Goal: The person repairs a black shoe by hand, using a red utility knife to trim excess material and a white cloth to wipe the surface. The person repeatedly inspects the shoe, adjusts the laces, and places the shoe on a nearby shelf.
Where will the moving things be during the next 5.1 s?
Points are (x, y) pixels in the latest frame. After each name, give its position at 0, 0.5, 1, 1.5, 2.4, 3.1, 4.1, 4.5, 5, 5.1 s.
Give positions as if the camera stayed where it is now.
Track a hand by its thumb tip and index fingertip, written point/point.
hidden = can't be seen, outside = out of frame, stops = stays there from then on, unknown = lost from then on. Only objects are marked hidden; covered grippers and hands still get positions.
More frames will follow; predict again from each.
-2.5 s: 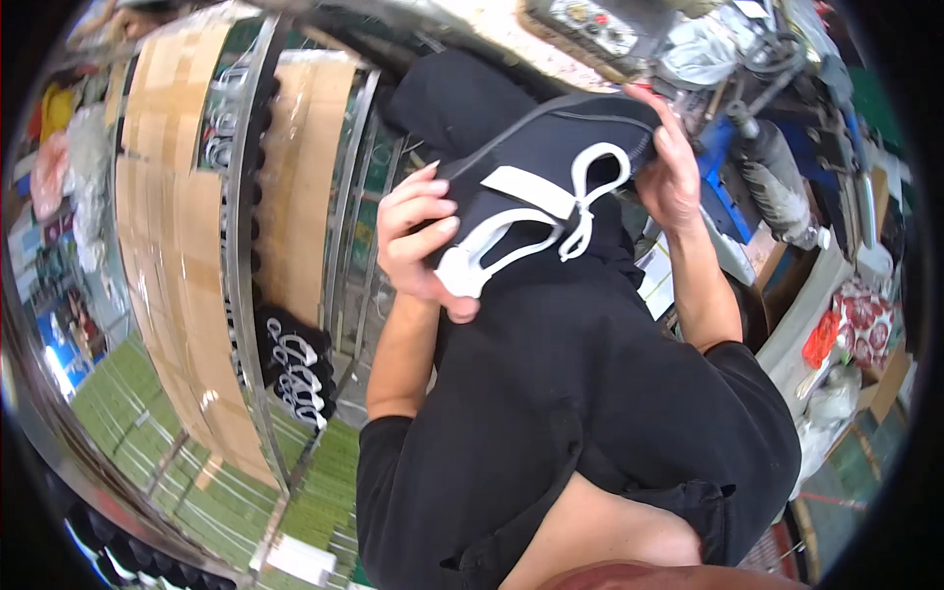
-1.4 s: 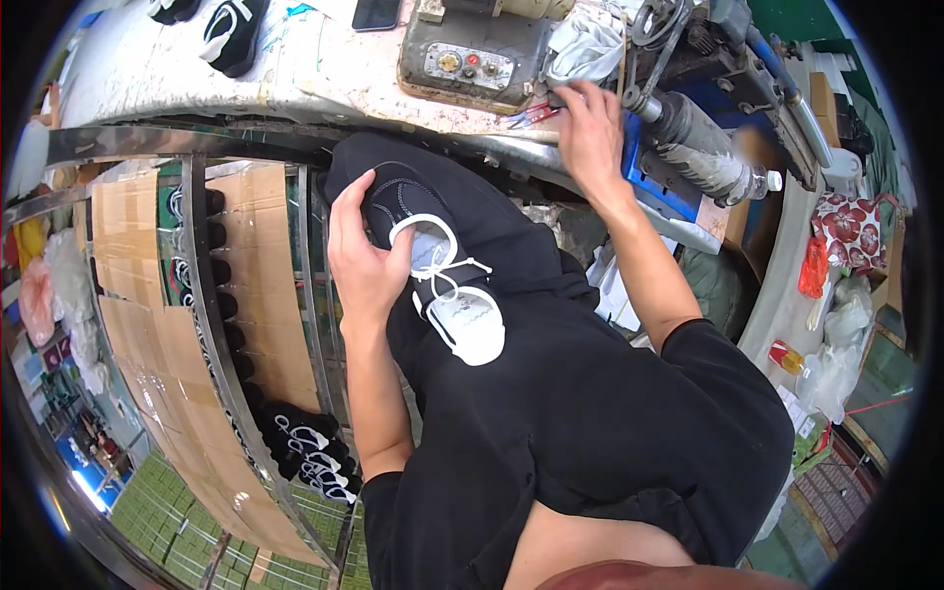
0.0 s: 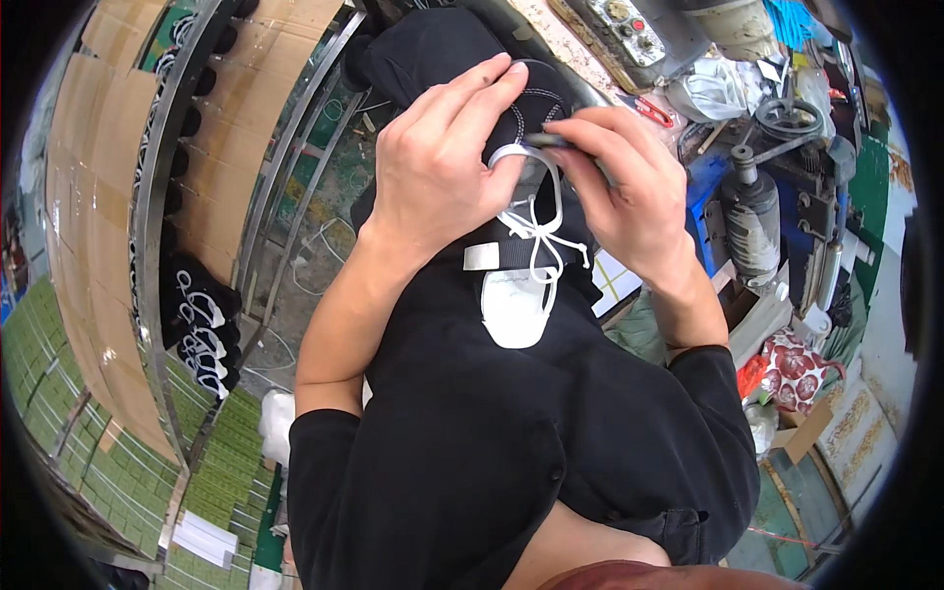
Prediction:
black shoe with white trim and laces: (524, 214) (522, 240) (507, 240) (516, 227) (507, 206) (508, 205) (514, 214) (524, 218) (535, 221) (540, 225)
red thread snips: (652, 112) (652, 112) (652, 112) (652, 112) (652, 112) (645, 117) (591, 110) (636, 112) (690, 146) (667, 167)
dark gray rubbing block: (546, 140) (534, 135) (502, 149) (512, 146) hidden hidden hidden hidden hidden hidden
left hand: (501, 138)/(522, 72) (514, 154)/(513, 90) (481, 157)/(504, 95) (485, 159)/(510, 91) (478, 156)/(483, 110) (471, 146)/(491, 89) (483, 147)/(511, 84) (498, 145)/(532, 87) (509, 157)/(544, 98) (517, 164)/(552, 105)
right hand: (564, 154)/(561, 127) (558, 142)/(549, 121) (525, 167)/(515, 138) (526, 167)/(525, 140) (684, 117)/(694, 115) (636, 123)/(651, 123) (553, 130)/(576, 63) (610, 102)/(622, 74) (668, 138)/(648, 118) (612, 164)/(611, 142)

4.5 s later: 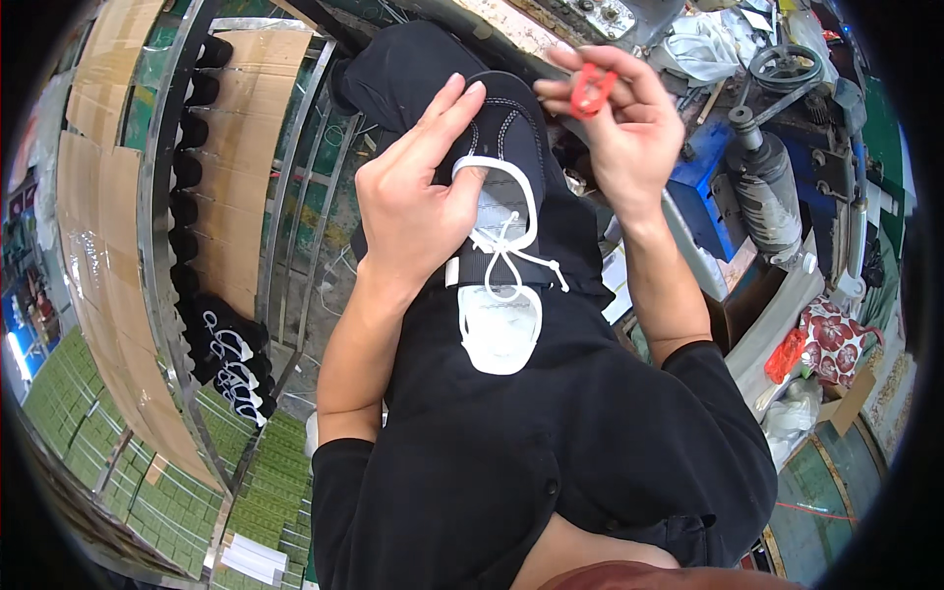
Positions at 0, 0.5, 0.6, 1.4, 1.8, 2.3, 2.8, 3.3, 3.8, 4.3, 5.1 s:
black shoe with white trim and laces: (499, 229) (507, 231) (513, 234) (520, 244) (519, 243) (519, 241) (519, 239) (514, 242) (498, 211) (505, 224) (510, 224)
red thread snips: (590, 90) (632, 131) (597, 161) (561, 149) (554, 151) (559, 150) (569, 148) (564, 158) (529, 105) (512, 93) (518, 89)
left hand: (462, 155)/(480, 87) (472, 167)/(489, 97) (482, 172)/(500, 103) (489, 179)/(504, 120) (487, 180)/(502, 119) unknown
right hand: (572, 85)/(581, 51) (640, 112)/(612, 94) (577, 155)/(572, 131) (550, 158)/(556, 138) (546, 162)/(553, 138) (548, 160)/(547, 139) (546, 161)/(559, 141) (534, 159)/(544, 136) (513, 111)/(509, 108) (504, 122)/(511, 118) (506, 119)/(514, 114)

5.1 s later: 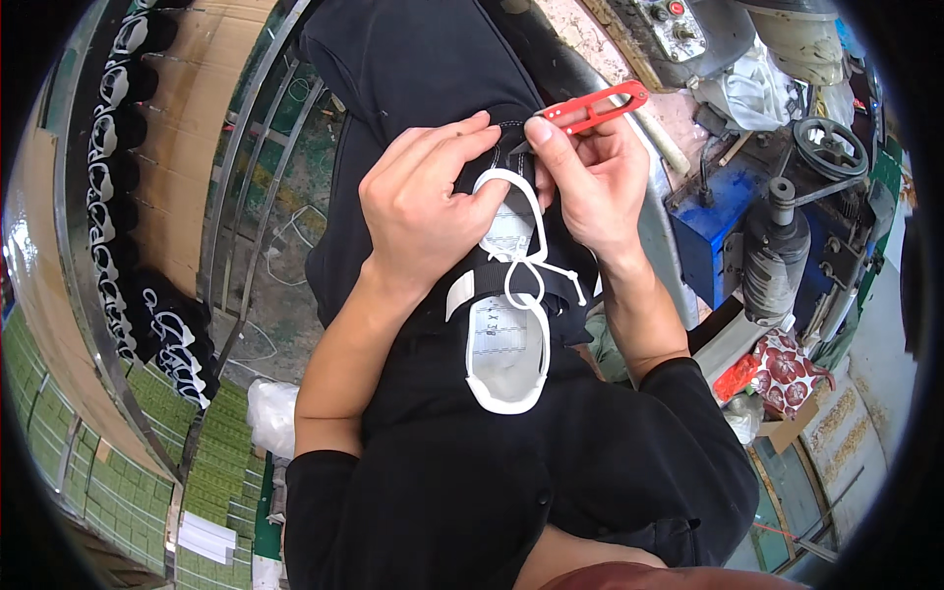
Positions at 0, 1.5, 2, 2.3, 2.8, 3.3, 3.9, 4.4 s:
black shoe with white trim and laces: (510, 263) (513, 262) (512, 261) (514, 257) (499, 263) (498, 253) (476, 208) (468, 206)
red thread snips: (580, 114) (589, 117) (592, 118) (582, 121) (669, 125) (652, 112) stops
left hand: (482, 166)/(489, 134) (484, 168)/(470, 78) (486, 168)/(473, 81) (487, 163)/(471, 75) (481, 169)/(491, 160) (490, 161)/(483, 160) (462, 128)/(456, 125) (464, 125)/(460, 68)
right hand: (532, 131)/(540, 124) (529, 139)/(539, 127) (532, 136)/(542, 125) (530, 151)/(538, 138) (655, 127)/(668, 123) (721, 100)/(747, 75) (793, 86)/(813, 82) (685, 101)/(692, 89)

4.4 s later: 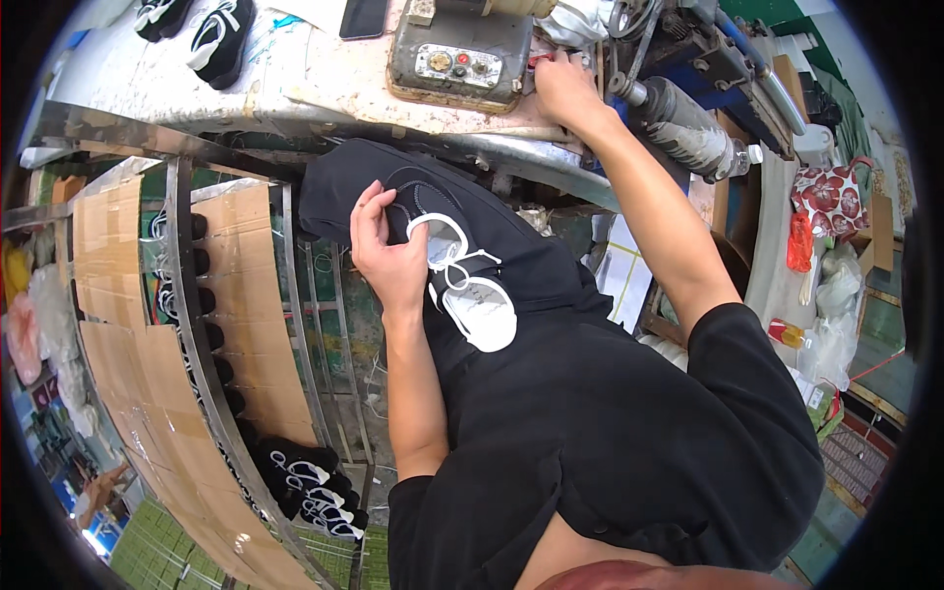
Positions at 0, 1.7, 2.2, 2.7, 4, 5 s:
black shoe with white trim and laces: (450, 263) (508, 204) (509, 130) (472, 175) (464, 258) (470, 257)
small white wiping cloth: hidden (549, 183) (543, 172) (537, 161) (453, 202) (460, 203)
left hand: (418, 220)/(391, 192) (483, 161)/(400, 68) (417, 66)/outside (450, 108)/(381, 41) (438, 220)/(419, 183) (438, 217)/(424, 178)
right hand: (544, 91)/(545, 77) (552, 210)/(517, 189) (557, 150)/(504, 162) (527, 177)/(505, 177) (457, 207)/(451, 196) (458, 202)/(453, 193)

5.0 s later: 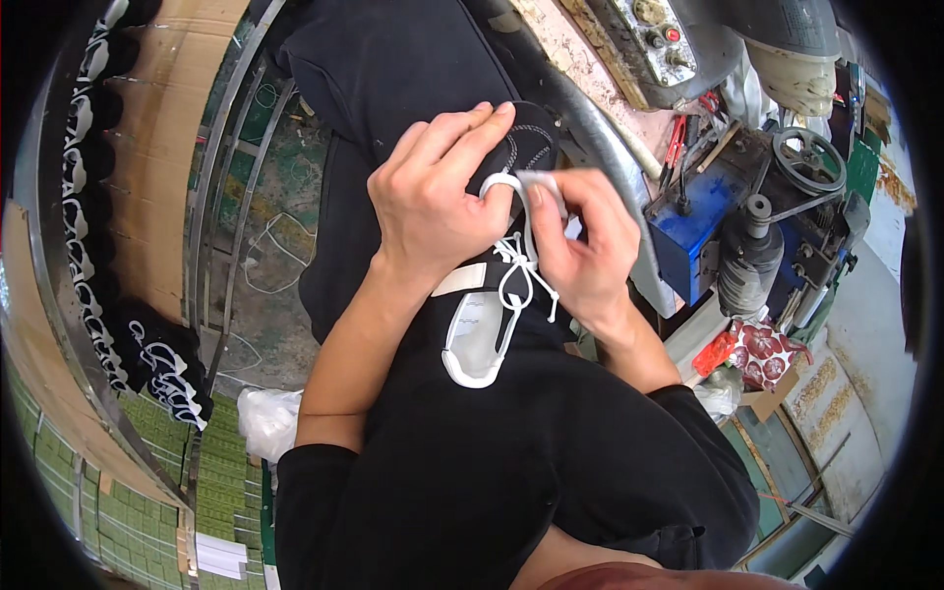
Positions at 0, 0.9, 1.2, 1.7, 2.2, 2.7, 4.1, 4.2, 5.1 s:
black shoe with white trim and laces: (499, 254) (497, 251) (495, 252) (494, 250) (494, 248) (496, 251) (729, 297) (740, 294) (561, 380)
small white wiping cloth: (538, 186) (530, 172) (525, 159) (526, 159) (528, 167) (527, 165) (753, 247) (761, 247) (646, 314)
right hand: (534, 180)/(539, 167) (531, 178)/(537, 163) (527, 167)/(530, 153) (526, 168)/(529, 155) (528, 169)/(529, 157) (522, 162)/(526, 153) (756, 259)/(734, 221) (764, 258)/(742, 221) (635, 313)/(665, 306)

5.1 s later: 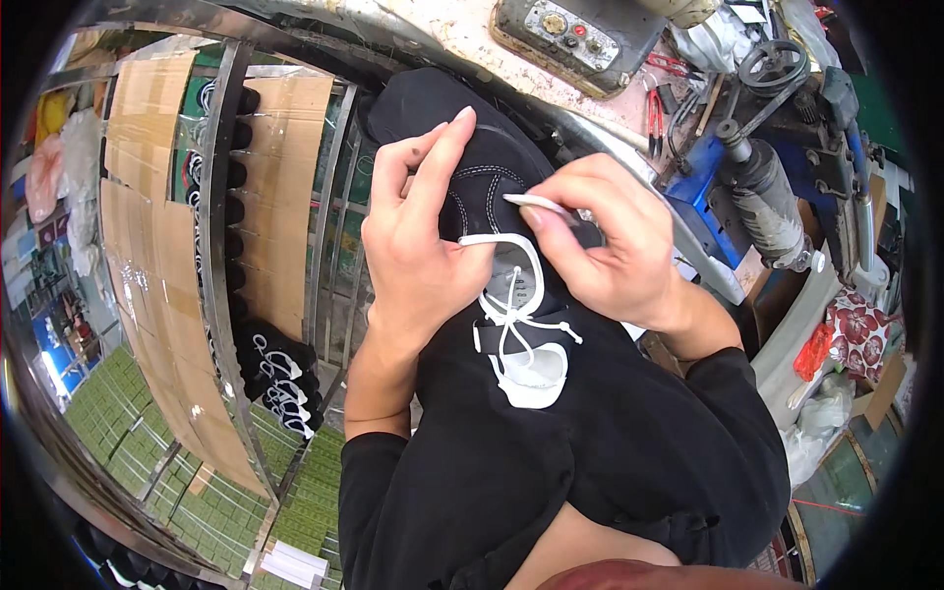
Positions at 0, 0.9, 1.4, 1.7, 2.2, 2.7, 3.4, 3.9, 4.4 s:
black shoe with white trim and laces: (509, 273) (518, 277) (513, 274) (518, 274) (517, 280) (515, 276) (458, 267) (437, 274) (447, 255)
small white wiping cloth: (538, 205) (542, 188) (536, 197) (526, 184) (522, 196) (517, 206) (637, 84) (652, 75) (664, 67)
left hand: (469, 210)/(469, 115) (484, 203)/(482, 124) (476, 204)/(473, 123) (479, 206)/(487, 125) (476, 210)/(480, 131) (475, 209)/(474, 133) (419, 201)/(393, 140) (402, 202)/(370, 146) (400, 193)/(404, 126)
right hand: (537, 209)/(544, 193) (530, 192)/(551, 193) (535, 204)/(538, 185) (552, 207)/(552, 191) (549, 210)/(539, 190) (553, 224)/(543, 203) (644, 112)/(640, 101) (663, 70)/(671, 63) (652, 134)/(667, 117)

